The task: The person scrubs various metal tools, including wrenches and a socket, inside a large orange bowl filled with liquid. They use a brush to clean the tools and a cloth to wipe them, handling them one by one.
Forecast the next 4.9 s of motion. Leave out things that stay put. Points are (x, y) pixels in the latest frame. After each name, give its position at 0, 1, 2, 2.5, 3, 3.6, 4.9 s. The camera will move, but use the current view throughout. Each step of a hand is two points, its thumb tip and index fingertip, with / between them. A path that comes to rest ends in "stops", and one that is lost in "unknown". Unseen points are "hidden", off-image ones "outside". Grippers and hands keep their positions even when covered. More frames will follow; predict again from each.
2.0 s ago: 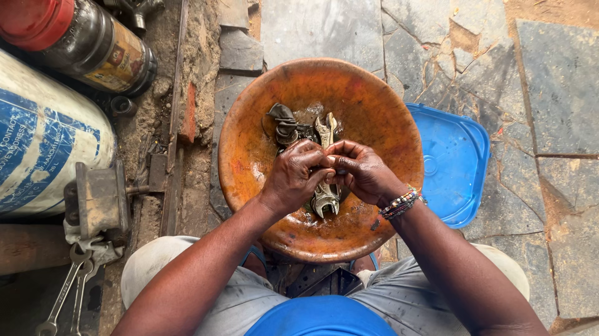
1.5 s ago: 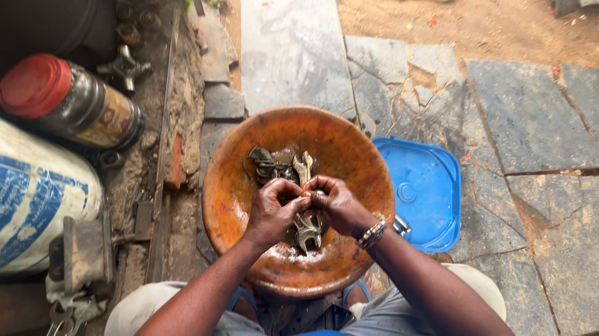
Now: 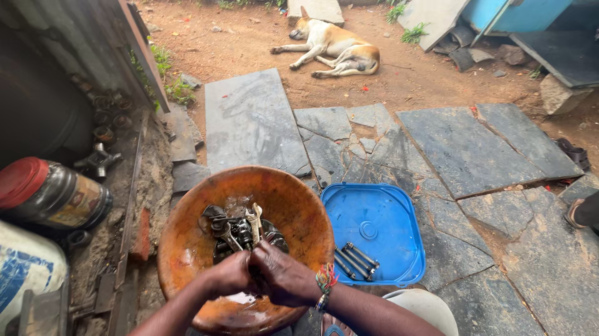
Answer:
left hand: (261, 291)/(269, 281) (249, 270)/(246, 272) (257, 272)/(251, 288) (251, 269)/(246, 272) (245, 268)/(256, 272) (251, 267)/(248, 278) (247, 262)/(240, 269)
right hand: (264, 285)/(251, 263) (244, 260)/(251, 256) (251, 268)/(259, 261) (250, 263)/(258, 258) (249, 255)/(259, 253) (242, 264)/(256, 259) (253, 260)/(262, 265)

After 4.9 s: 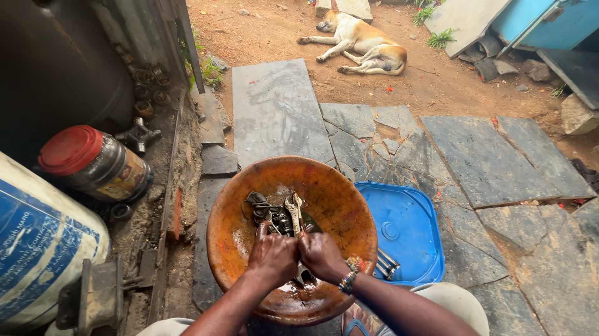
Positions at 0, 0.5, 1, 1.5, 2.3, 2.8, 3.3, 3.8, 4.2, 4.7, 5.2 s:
left hand: (294, 248)/(286, 254) (298, 253)/(296, 257) (301, 269)/(303, 278) (292, 258)/(291, 260) (288, 252)/(282, 266) (283, 253)/(283, 254) (289, 253)/(289, 258) (303, 264)/(293, 254) (288, 247)/(287, 249) (298, 263)/(296, 255) (287, 257)/(290, 254)
right hand: (298, 247)/(305, 252) (306, 241)/(314, 257) (299, 264)/(309, 258) (297, 248)/(303, 248) (301, 239)/(310, 257) (297, 258)/(297, 240) (286, 254)/(295, 255) (292, 269)/(299, 256) (302, 257)/(302, 239) (292, 266)/(293, 249) (291, 249)/(297, 264)

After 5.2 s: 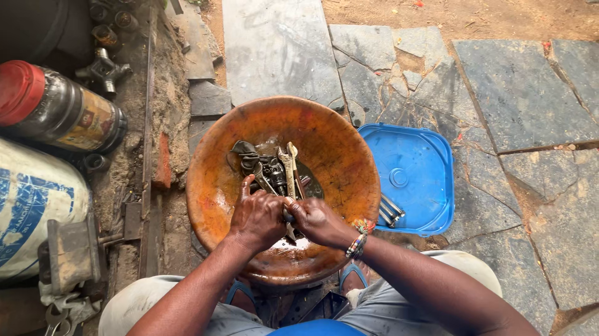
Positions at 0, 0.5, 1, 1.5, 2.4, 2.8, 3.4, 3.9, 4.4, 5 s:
left hand: (279, 213)/(282, 208) (297, 218)/(294, 201) (290, 222)/(288, 221) (289, 219)/(285, 217) (280, 235)/(268, 232) (288, 222)/(285, 221) (296, 220)/(286, 215) (288, 211)/(284, 216) (287, 228)/(282, 229) (285, 221)/(283, 219)
right hand: (283, 205)/(289, 219) (288, 218)/(289, 204) (294, 204)/(300, 210) (286, 209)/(292, 207) (276, 227)/(285, 235) (288, 208)/(296, 207) (292, 206)/(300, 217) (295, 196)/(306, 219) (291, 204)/(301, 216) (293, 205)/(302, 229)

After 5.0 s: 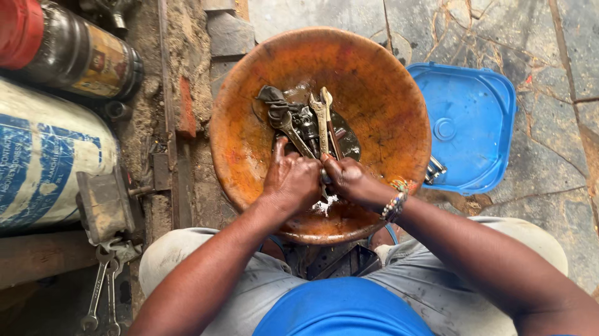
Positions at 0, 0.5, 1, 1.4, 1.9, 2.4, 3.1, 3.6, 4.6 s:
steel ball stud: (324, 175) (328, 153) (335, 142) (336, 143) (338, 146) (335, 144) (345, 137) (327, 156) (326, 141)
left hand: (312, 175)/(310, 173) (325, 181)/(318, 171) (325, 172)/(324, 153) (328, 178)/(324, 153) (332, 169)/(329, 160) (334, 170)/(329, 158) (307, 145)/(303, 141) (304, 136)/(295, 136) (323, 138)/(329, 130)
right hand: (322, 158)/(330, 184) (337, 159)/(332, 142) (349, 148)/(344, 123) (351, 146)/(346, 120) (349, 148)/(337, 121) (343, 146)/(333, 123) (347, 138)/(341, 115) (324, 161)/(315, 144) (328, 140)/(319, 129)

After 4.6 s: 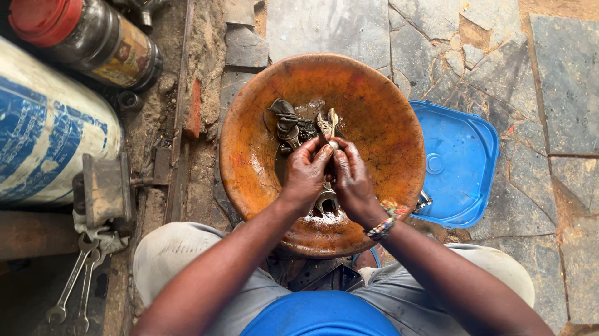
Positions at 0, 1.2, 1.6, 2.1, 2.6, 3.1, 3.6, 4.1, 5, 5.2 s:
steel ball stud: (332, 152) (319, 169) (318, 169) (316, 170) (314, 171) (313, 166) (309, 158) (312, 160) (318, 162) (317, 163)
brown sandpaper strip: (322, 137) (318, 140) (312, 149) (308, 141) (304, 135) (307, 135) (325, 139) (311, 138) (322, 130) (316, 144)
left hand: (330, 149)/(336, 143) (297, 134)/(326, 152) (296, 129)/(314, 154) (290, 126)/(312, 155) (282, 130)/(310, 150) (279, 125)/(310, 146) (279, 126)/(312, 145) (288, 123)/(316, 133) (299, 131)/(327, 143) (294, 134)/(319, 145)
right hand: (335, 152)/(327, 141) (321, 154)/(314, 155) (314, 158)/(310, 152) (310, 150)/(307, 150) (314, 148)/(308, 148) (321, 146)/(310, 146) (331, 153)/(324, 149) (316, 147)/(317, 146) (319, 141)/(322, 150) (314, 152)/(323, 156)

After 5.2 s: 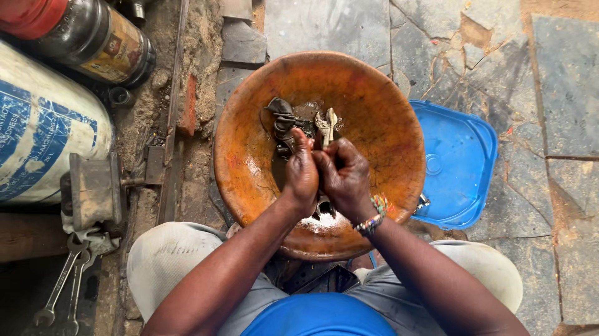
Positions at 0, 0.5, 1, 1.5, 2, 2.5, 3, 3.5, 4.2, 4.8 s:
brown sandpaper strip: (318, 146) (334, 132) (316, 138) (320, 135) (323, 144) (326, 136) (337, 135) (335, 146) (337, 142) (335, 148)
left hand: (295, 134)/(320, 146) (313, 140)/(337, 153) (292, 130)/(326, 153) (306, 134)/(331, 147) (284, 124)/(323, 138) (295, 129)/(324, 139) (296, 130)/(318, 150) (299, 129)/(322, 154) (307, 129)/(321, 154) (306, 129)/(321, 154)
right hand: (316, 154)/(325, 158) (319, 142)/(327, 154) (321, 146)/(320, 152) (324, 138)/(330, 143) (330, 153)/(330, 141) (316, 150)/(322, 158) (320, 151)/(320, 152) (321, 161)/(322, 158) (321, 152)/(323, 152) (320, 161)/(326, 163)

